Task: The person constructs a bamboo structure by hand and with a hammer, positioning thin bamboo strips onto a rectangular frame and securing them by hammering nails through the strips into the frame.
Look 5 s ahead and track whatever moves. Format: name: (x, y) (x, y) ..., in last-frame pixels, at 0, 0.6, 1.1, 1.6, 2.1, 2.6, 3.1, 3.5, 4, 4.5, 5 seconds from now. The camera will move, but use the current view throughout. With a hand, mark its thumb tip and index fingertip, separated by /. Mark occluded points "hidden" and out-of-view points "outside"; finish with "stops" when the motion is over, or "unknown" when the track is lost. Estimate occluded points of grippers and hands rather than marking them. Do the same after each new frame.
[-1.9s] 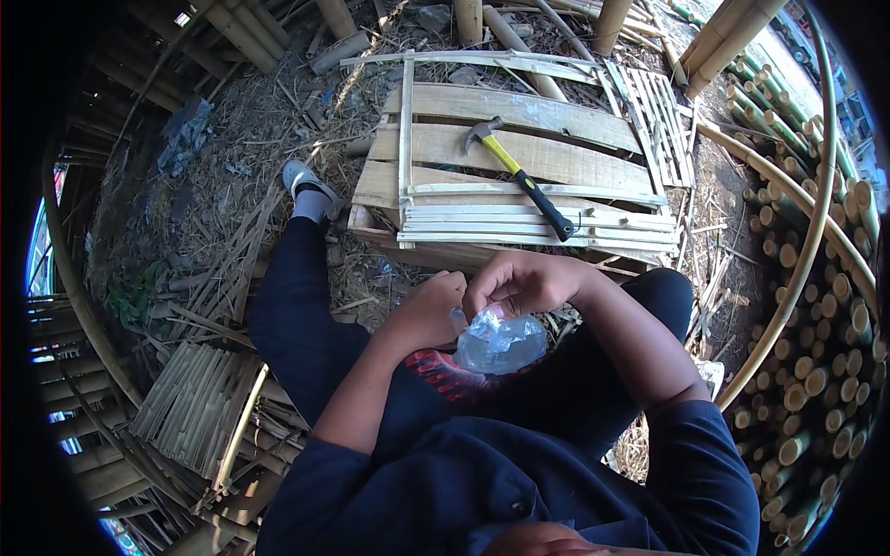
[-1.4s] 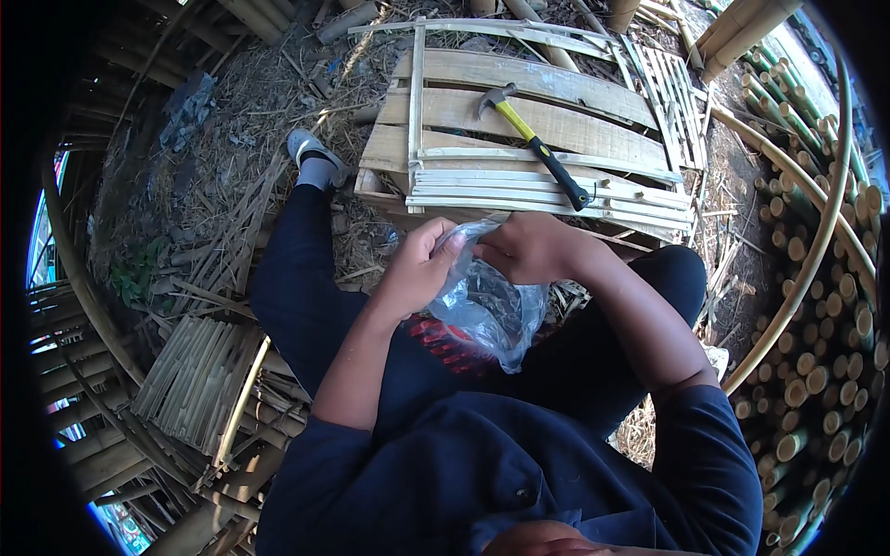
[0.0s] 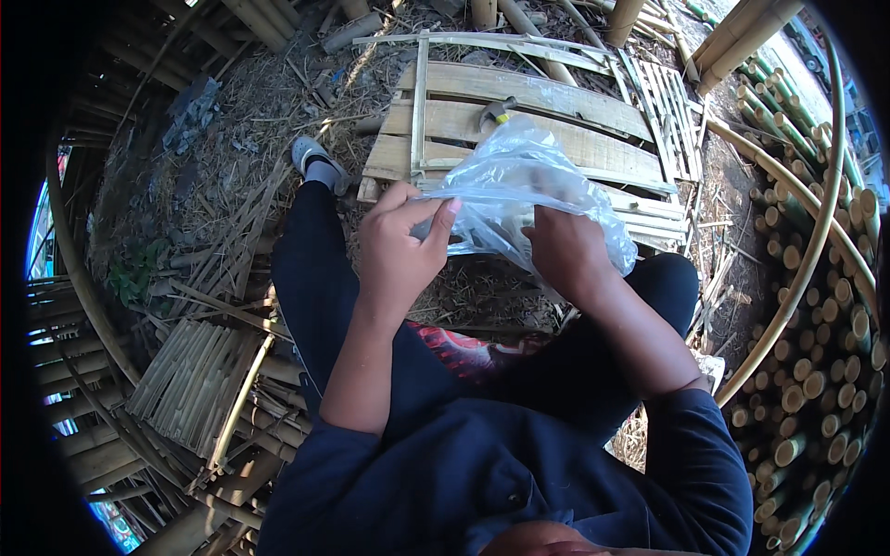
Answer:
clear plastic bag: (526, 192) (513, 184) (505, 188) (499, 184) (388, 200) (336, 167) (330, 179) (336, 176) stops
left hand: (429, 220)/(442, 198) (432, 237)/(451, 165) (439, 243)/(455, 179) (432, 238)/(438, 178) (329, 235)/(289, 155) (328, 180)/(279, 171) (334, 195)/(334, 187) (330, 192)/(325, 178) (439, 176)/(443, 171) (485, 227)/(486, 213) (456, 231)/(463, 211)
right hand: (531, 234)/(540, 182) (477, 214)/(477, 193) (450, 186)/(454, 163) (461, 179)/(464, 166) (471, 300)/(461, 295) (473, 232)/(468, 222) (466, 220)/(466, 213) (478, 204)/(483, 197) (485, 211)/(500, 204) (489, 229)/(506, 218) (469, 237)/(484, 213)

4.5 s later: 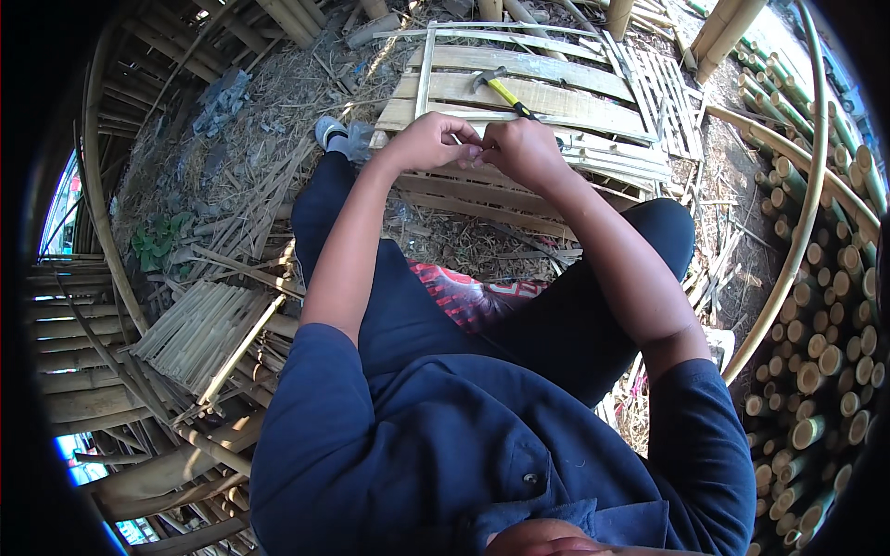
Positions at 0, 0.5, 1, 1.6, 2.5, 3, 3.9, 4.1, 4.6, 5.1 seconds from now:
claw hammer with yellow and black handle: (517, 106) (517, 106) (519, 107) (519, 110) (513, 110) (511, 110) (510, 113) (509, 113) (519, 102) (474, 124)
thin bamboo strip: (556, 121) (556, 121) (556, 121) (505, 108) (506, 109) (510, 111) (522, 111) stops
left hand: (476, 156)/(478, 148) (451, 161)/(458, 147) (394, 116)/(396, 111) (419, 111)/(421, 111) (421, 119)/(420, 117) (422, 121)/(421, 119) stops
right hand: (479, 159)/(495, 151) (462, 166)/(476, 149) (515, 118)/(526, 104) (515, 125)/(524, 107) (507, 128)/(516, 107) (505, 129)/(515, 107) (507, 125)/(516, 112) (509, 126)/(525, 124) (526, 111)/(532, 115) (474, 129)/(489, 136)

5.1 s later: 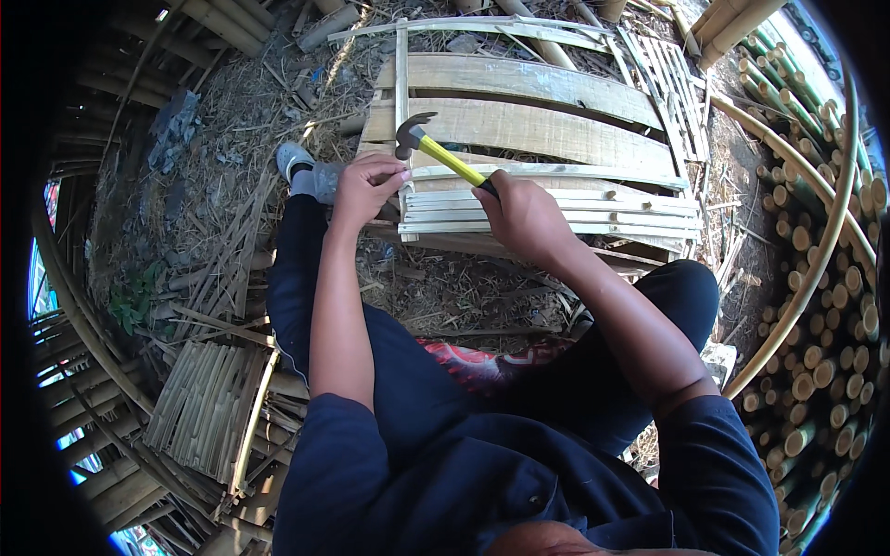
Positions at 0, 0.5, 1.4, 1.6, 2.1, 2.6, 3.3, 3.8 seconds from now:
claw hammer with yellow and black handle: (478, 182) (484, 187) (474, 201) (474, 206) (476, 197) (478, 198) (474, 212) (478, 203)
thin bamboo strip: (553, 170) (553, 167) (549, 160) (549, 160) (550, 157) (547, 153) (547, 147) (542, 142)
right hand: (479, 192)/(498, 194) (483, 198)/(504, 202) (474, 213)/(494, 216) (472, 216)/(493, 220) (472, 212)/(492, 216) (472, 212)/(494, 219) (473, 223)/(492, 229) (470, 216)/(488, 224)

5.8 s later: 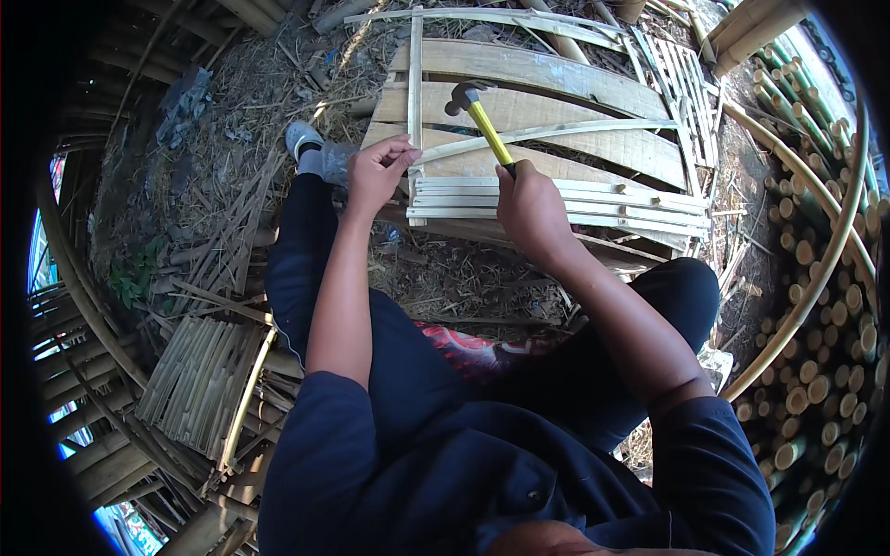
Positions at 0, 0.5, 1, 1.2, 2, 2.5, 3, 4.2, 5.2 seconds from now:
claw hammer with yellow and black handle: (506, 163) (505, 166) (485, 185) (484, 182) (482, 190) (480, 196) (484, 197) (476, 197) (477, 201)
right hand: (500, 172)/(516, 186) (497, 175)/(513, 188) (483, 197)/(502, 202) (480, 194)/(500, 199) (477, 202)/(498, 205) (474, 208)/(497, 213) stops

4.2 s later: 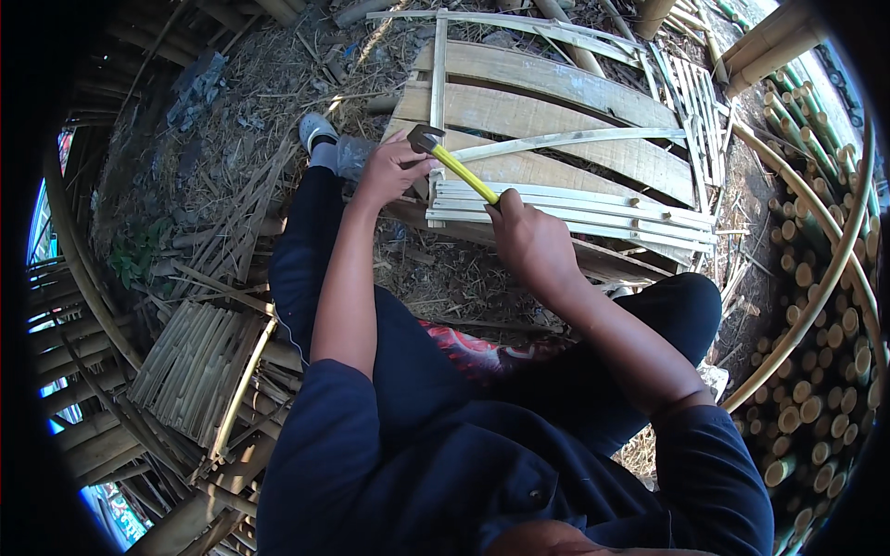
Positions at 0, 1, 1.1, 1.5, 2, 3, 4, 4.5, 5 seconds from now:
claw hammer with yellow and black handle: (494, 200) (494, 205) (492, 199) (497, 204) (506, 197) (544, 145) (531, 152) stops
right hand: (493, 212)/(510, 215) (493, 217)/(512, 219) (488, 212)/(508, 215) (491, 214)/(513, 215) (496, 208)/(514, 213) (542, 150)/(558, 150) (533, 161)/(547, 150) (529, 163)/(542, 144) (526, 163)/(537, 145)

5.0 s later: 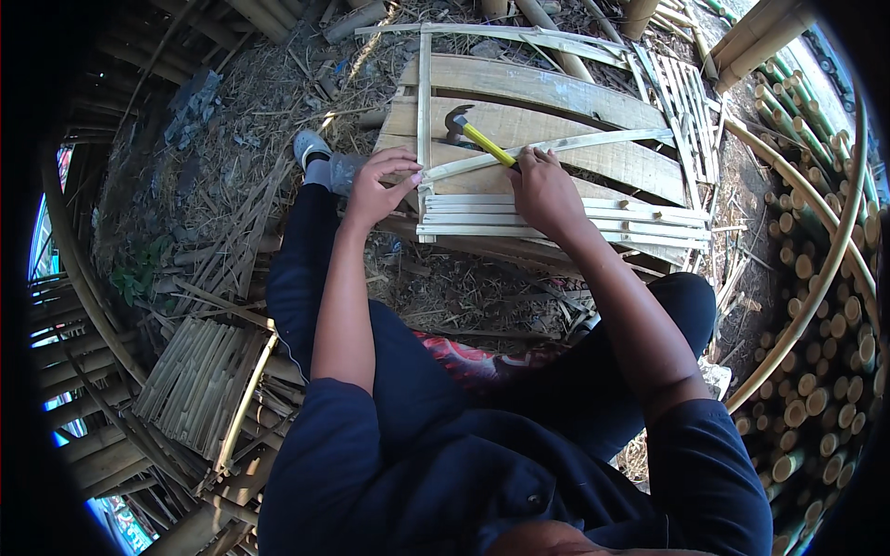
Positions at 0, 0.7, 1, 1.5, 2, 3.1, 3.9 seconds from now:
claw hammer with yellow and black handle: (512, 163) (517, 167) (502, 204) (502, 207) (523, 181) (506, 184) (502, 188)
left hand: (418, 180)/(417, 169) (420, 181)/(418, 169) (422, 181)/(420, 169) (419, 183)/(420, 173) (498, 222)/(491, 193) (513, 211)/(487, 156) (504, 202)/(485, 155)
right hand: (513, 173)/(524, 155) (514, 174)/(527, 171) (496, 214)/(516, 217) (498, 217)/(516, 220) (518, 192)/(533, 201) (505, 196)/(521, 197) (505, 203)/(518, 200)

